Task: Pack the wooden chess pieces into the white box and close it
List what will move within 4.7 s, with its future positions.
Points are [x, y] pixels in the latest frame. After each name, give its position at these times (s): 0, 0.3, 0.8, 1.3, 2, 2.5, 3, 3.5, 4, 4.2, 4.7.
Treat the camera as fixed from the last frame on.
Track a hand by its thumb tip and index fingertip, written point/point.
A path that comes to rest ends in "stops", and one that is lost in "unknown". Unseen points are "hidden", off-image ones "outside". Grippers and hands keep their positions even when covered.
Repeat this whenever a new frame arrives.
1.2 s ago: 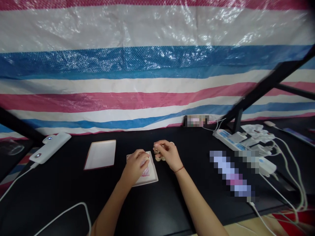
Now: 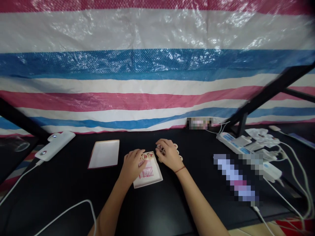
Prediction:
round wooden piece with red character: hidden hidden [149, 150] [148, 155] [133, 164] [134, 162] hidden hidden hidden hidden hidden
round wooden piece with red character: hidden hidden hidden hidden hidden hidden hidden [144, 155] [149, 156] [150, 158] [140, 163]
left hand: [144, 161]/[145, 151] [143, 161]/[143, 151] [144, 158]/[143, 147] [136, 168]/[138, 169] [128, 163]/[131, 161] [131, 161]/[135, 158] [134, 162]/[138, 159] [143, 161]/[146, 151] [141, 166]/[141, 167] [141, 167]/[142, 167] [136, 168]/[140, 157]
right hand: [157, 149]/[155, 145] [157, 147]/[156, 145] [148, 149]/[147, 140] [146, 155]/[146, 150] [137, 168]/[134, 170] [138, 166]/[137, 162] [161, 146]/[161, 144] [142, 158]/[142, 152] [147, 156]/[147, 152] [149, 157]/[147, 153] [142, 168]/[140, 168]

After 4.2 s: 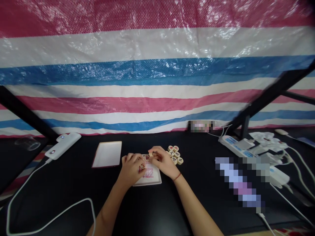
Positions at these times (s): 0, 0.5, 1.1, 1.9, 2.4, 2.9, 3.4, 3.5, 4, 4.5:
round wooden piece with red character: [151, 158] [142, 163] stops
round wooden piece with red character: hidden hidden hidden [152, 153] [160, 148] [158, 153] [147, 162] stops
left hand: [142, 168]/[143, 167] [138, 168]/[141, 157] [142, 166]/[147, 156] [150, 159]/[153, 150] [146, 161]/[147, 162] [147, 166]/[149, 163] [147, 167]/[148, 157] [148, 167]/[148, 156] [146, 166]/[149, 156] [145, 166]/[151, 160]
right hand: [150, 157]/[148, 153] [143, 168]/[141, 168] [167, 147]/[166, 141] [151, 154]/[151, 149] [160, 146]/[160, 146] [157, 153]/[153, 151] [150, 165]/[149, 164] [151, 165]/[150, 164] [153, 159]/[152, 158] [173, 146]/[175, 147]

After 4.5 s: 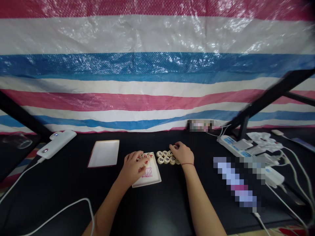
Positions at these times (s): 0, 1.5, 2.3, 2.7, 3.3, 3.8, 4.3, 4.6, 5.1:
round wooden piece with red character: hidden [162, 152] [152, 161] [151, 159] stops
round wooden piece with black character: hidden hidden hidden hidden hidden [141, 166] [144, 166] [141, 169] [135, 169]
left hand: [143, 167]/[149, 160] [152, 165]/[153, 165] [144, 167]/[146, 155] [142, 165]/[145, 153] [140, 162]/[141, 149] [138, 171]/[142, 167] [135, 172]/[138, 172] [134, 171]/[136, 172] [131, 165]/[134, 168]
right hand: [171, 145]/[174, 146] [159, 152]/[160, 151] [152, 164]/[152, 164] [159, 153]/[157, 151] [155, 151]/[154, 151] [139, 170]/[138, 168] [141, 168]/[141, 164] [142, 170]/[135, 167] [138, 173]/[135, 171]

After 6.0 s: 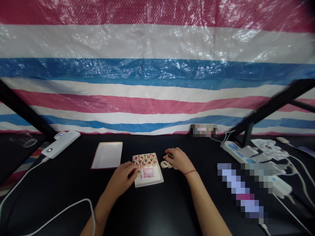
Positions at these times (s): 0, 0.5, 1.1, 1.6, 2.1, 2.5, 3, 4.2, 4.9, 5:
round wooden piece with black character: hidden [156, 157] [149, 166] [154, 161] [153, 163] [146, 170] [144, 171] hidden hidden hidden
round wooden piece with black character: hidden hidden hidden hidden hidden hidden hidden [170, 154] [156, 159] [160, 157]
left hand: [136, 170]/[139, 171] [140, 171]/[143, 164] [144, 171]/[147, 163] [144, 175]/[147, 175] [143, 175]/[146, 172] [140, 174]/[143, 168] [140, 175]/[143, 169] [145, 171]/[147, 164] [151, 169]/[153, 168] [151, 171]/[152, 171]
right hand: [165, 157]/[165, 154] [155, 159]/[154, 155] [148, 167]/[148, 161] [153, 161]/[153, 158] [152, 167]/[149, 162] [148, 174]/[145, 171] [145, 175]/[145, 172] [168, 153]/[168, 149] [157, 158]/[156, 158] [159, 157]/[158, 156]

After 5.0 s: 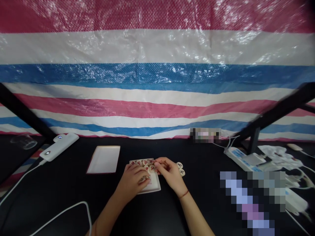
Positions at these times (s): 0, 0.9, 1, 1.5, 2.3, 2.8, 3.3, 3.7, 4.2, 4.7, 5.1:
white box: [145, 176] [145, 176] [145, 176] [145, 176] [145, 176] [145, 176] [145, 176] [145, 176] [143, 175] [143, 171] [146, 169]
round wooden piece with black character: [157, 164] [152, 173] [147, 176] [146, 178] [146, 172] stops
round wooden piece with black character: hidden hidden hidden hidden hidden [168, 162] [161, 166] [161, 165] [153, 176] [153, 170] [153, 170]
left hand: [148, 179]/[149, 178] [145, 180]/[145, 179] [144, 180]/[143, 178] [142, 180]/[142, 179] [140, 179]/[142, 179] [150, 179]/[152, 165] [150, 178]/[152, 176] [155, 181]/[154, 184] [151, 195]/[145, 189] [151, 187]/[148, 186] [151, 186]/[149, 186]
right hand: [155, 163]/[155, 163] [153, 176]/[149, 174] [150, 178]/[148, 177] [145, 181]/[146, 180] [175, 162]/[179, 162] [164, 158]/[165, 159] [160, 160]/[158, 162] [157, 165]/[159, 161] [154, 180]/[152, 177] [160, 171]/[157, 167] [163, 173]/[158, 168]

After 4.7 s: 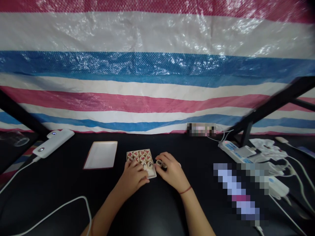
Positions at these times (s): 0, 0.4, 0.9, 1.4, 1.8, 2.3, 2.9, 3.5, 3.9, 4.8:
round wooden piece with black character: [159, 163] [159, 163] [148, 165] [150, 161] [141, 167] [133, 172] [132, 172] [132, 173] [132, 173] hidden
round wooden piece with black character: hidden hidden [144, 166] [133, 173] [133, 174] hidden hidden hidden hidden hidden
round wooden piece with black character: hidden hidden [159, 158] [159, 158] [159, 158] [159, 158] [159, 158] [159, 157] [165, 162] [148, 169]
left hand: [148, 180]/[146, 179] [149, 179]/[146, 179] [143, 169]/[146, 162] [133, 175]/[134, 176] [133, 177]/[135, 173] [131, 176]/[131, 175] [133, 175]/[135, 172] [133, 177]/[137, 171] [132, 176]/[136, 171] [138, 177]/[141, 170]
right hand: [157, 165]/[155, 161] [161, 166]/[155, 162] [145, 169]/[146, 162] [148, 164]/[149, 158] [139, 171]/[140, 165] [134, 175]/[134, 175] [135, 170]/[136, 175] [163, 161]/[158, 159] [167, 166]/[162, 160] [144, 171]/[146, 167]

